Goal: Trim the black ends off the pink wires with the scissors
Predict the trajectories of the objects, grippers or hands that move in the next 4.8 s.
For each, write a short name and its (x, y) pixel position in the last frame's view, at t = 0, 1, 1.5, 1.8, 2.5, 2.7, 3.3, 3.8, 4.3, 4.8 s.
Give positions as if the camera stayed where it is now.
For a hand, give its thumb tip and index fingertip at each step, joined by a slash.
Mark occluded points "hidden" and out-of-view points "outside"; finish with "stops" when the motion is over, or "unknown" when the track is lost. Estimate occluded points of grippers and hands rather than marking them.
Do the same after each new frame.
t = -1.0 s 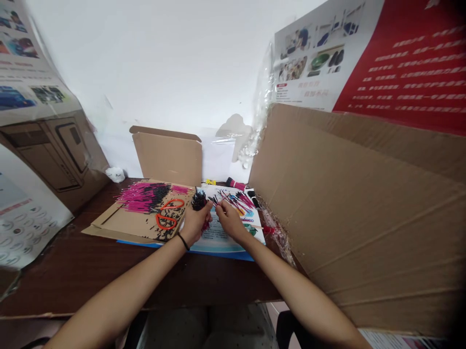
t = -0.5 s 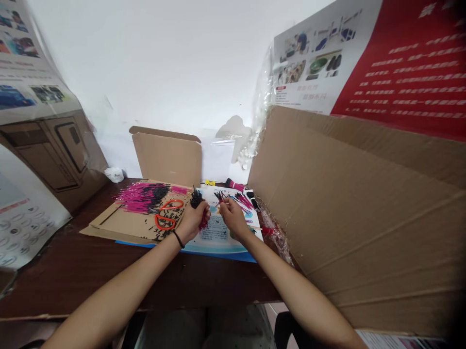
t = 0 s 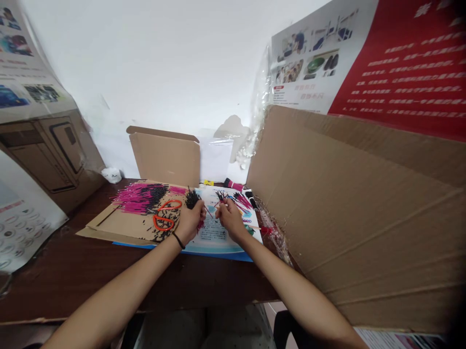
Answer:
bundle of pink wires with black ends: (196, 208) (196, 208) (195, 208) (200, 209) (194, 207) (197, 206) (205, 213) (204, 215) (201, 210) (201, 210)
left hand: (206, 201)/(202, 209) (205, 199)/(202, 207) (205, 201)/(202, 209) (211, 203)/(205, 210) (201, 199)/(201, 204) (203, 198)/(203, 202) (217, 209)/(213, 213) (216, 215)/(215, 214) (213, 207)/(208, 213) (213, 206)/(208, 212)
right hand: (219, 204)/(220, 206) (217, 203)/(218, 206) (219, 203)/(217, 207) (212, 207)/(211, 214) (234, 200)/(230, 202) (230, 197)/(229, 190) (217, 212)/(220, 181) (196, 224)/(198, 192) (205, 184)/(202, 183) (201, 183)/(200, 185)

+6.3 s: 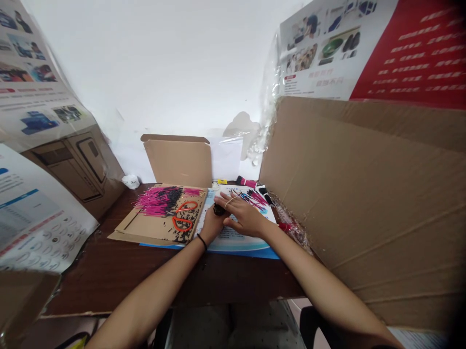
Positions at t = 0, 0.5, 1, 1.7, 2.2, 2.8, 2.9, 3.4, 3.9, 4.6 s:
thin pale rubber band: (228, 203) (225, 203) (224, 203) (228, 202) (226, 202) (225, 203) (225, 203) (225, 203) (239, 197) (230, 208)
right hand: (221, 222)/(212, 201) (218, 223)/(210, 204) (221, 218)/(211, 201) (233, 208)/(218, 196) (219, 223)/(218, 195) (222, 221)/(217, 205) (223, 222)/(217, 201) (229, 214)/(212, 202) (231, 207)/(229, 182) (223, 206)/(219, 208)

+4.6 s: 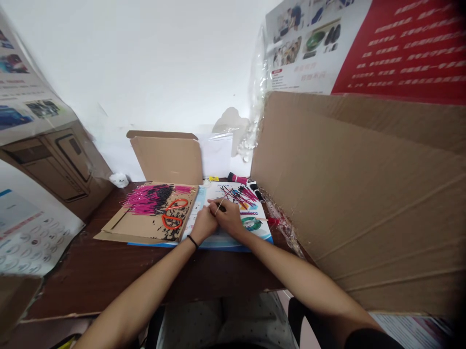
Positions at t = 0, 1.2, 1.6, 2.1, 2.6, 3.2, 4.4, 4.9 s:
bundle of pink wires with black ends: (214, 210) (229, 211) (220, 214) (220, 209) (208, 201) (211, 205) (215, 209) (209, 206)
left hand: (218, 214)/(220, 210) (206, 199)/(201, 219) (223, 207)/(224, 198) (224, 214)/(221, 186) (210, 203)/(203, 182) (216, 207)/(215, 194) (221, 203)/(216, 195) (217, 200)/(209, 192)
right hand: (212, 204)/(208, 205) (221, 199)/(219, 199) (216, 201)/(214, 203) (219, 194)/(218, 200) (214, 200)/(217, 195) (224, 197)/(228, 204) (224, 190)/(223, 186) (228, 198)/(223, 190)

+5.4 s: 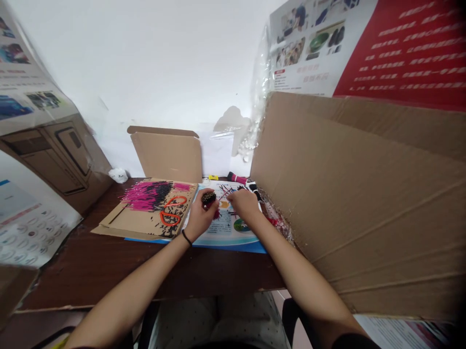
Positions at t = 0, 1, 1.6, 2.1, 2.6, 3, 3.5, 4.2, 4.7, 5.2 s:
bundle of pink wires with black ends: (210, 204) (212, 203) (220, 200) (222, 204) (224, 204) (222, 204) (221, 207) (202, 199) (213, 206) (214, 206)
thin pale rubber band: (221, 199) (225, 191) (230, 196) (225, 199) (227, 199) (220, 205) (221, 210) hidden hidden hidden
left hand: (219, 201)/(213, 192) (217, 199)/(214, 188) (221, 207)/(219, 191) (225, 212)/(220, 197) (224, 210)/(227, 203) (224, 208)/(215, 201) (229, 220)/(226, 224) (206, 190)/(207, 191) (218, 198)/(223, 203) (225, 204)/(232, 194)
right hand: (229, 201)/(225, 204) (227, 184)/(222, 183) (220, 200)/(216, 185) (221, 203)/(217, 201) (225, 201)/(217, 195) (223, 205)/(221, 198) (217, 200)/(216, 202) (204, 209)/(207, 203) (204, 215)/(200, 209) (198, 204)/(195, 206)

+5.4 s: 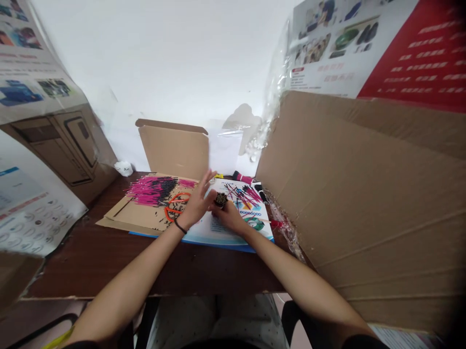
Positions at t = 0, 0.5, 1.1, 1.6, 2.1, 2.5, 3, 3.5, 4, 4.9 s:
bundle of pink wires with black ends: (220, 203) (214, 199) (215, 202) (207, 194) (209, 198) (209, 199) (207, 197) (204, 198) (206, 200) (214, 205)
left hand: (221, 193)/(220, 173) (225, 200)/(222, 198) (227, 204)/(222, 203) (211, 186)/(214, 189) (215, 191)/(215, 188) (217, 190)/(215, 192) (215, 187)/(213, 192) (213, 185)/(210, 190) (216, 189)/(213, 190) (226, 207)/(223, 205)
right hand: (209, 203)/(208, 205) (229, 193)/(224, 187) (220, 197)/(211, 193) (218, 195)/(216, 198) (210, 209)/(211, 215) (210, 208)/(208, 215) (208, 209)/(206, 202) (207, 211)/(205, 213) (211, 207)/(209, 214) (216, 199)/(211, 193)

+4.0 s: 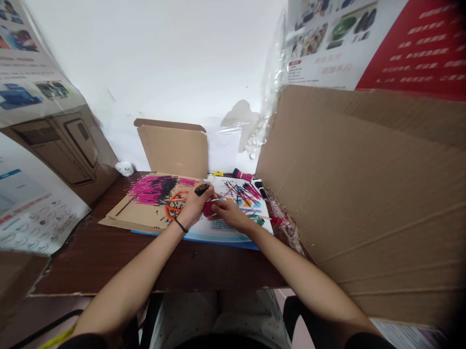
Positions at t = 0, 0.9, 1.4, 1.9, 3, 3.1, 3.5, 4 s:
bundle of pink wires with black ends: (205, 200) (213, 204) stops
left hand: (215, 189)/(212, 189) (226, 207)/(223, 205) (224, 207)/(222, 206) (226, 209)/(224, 204) stops
right hand: (210, 206)/(209, 214) (215, 199)/(211, 193) (212, 204)/(209, 194) (219, 203)/(212, 194) (217, 195)/(211, 195) (215, 196)/(209, 195) (211, 199)/(209, 196) (210, 205)/(207, 195)

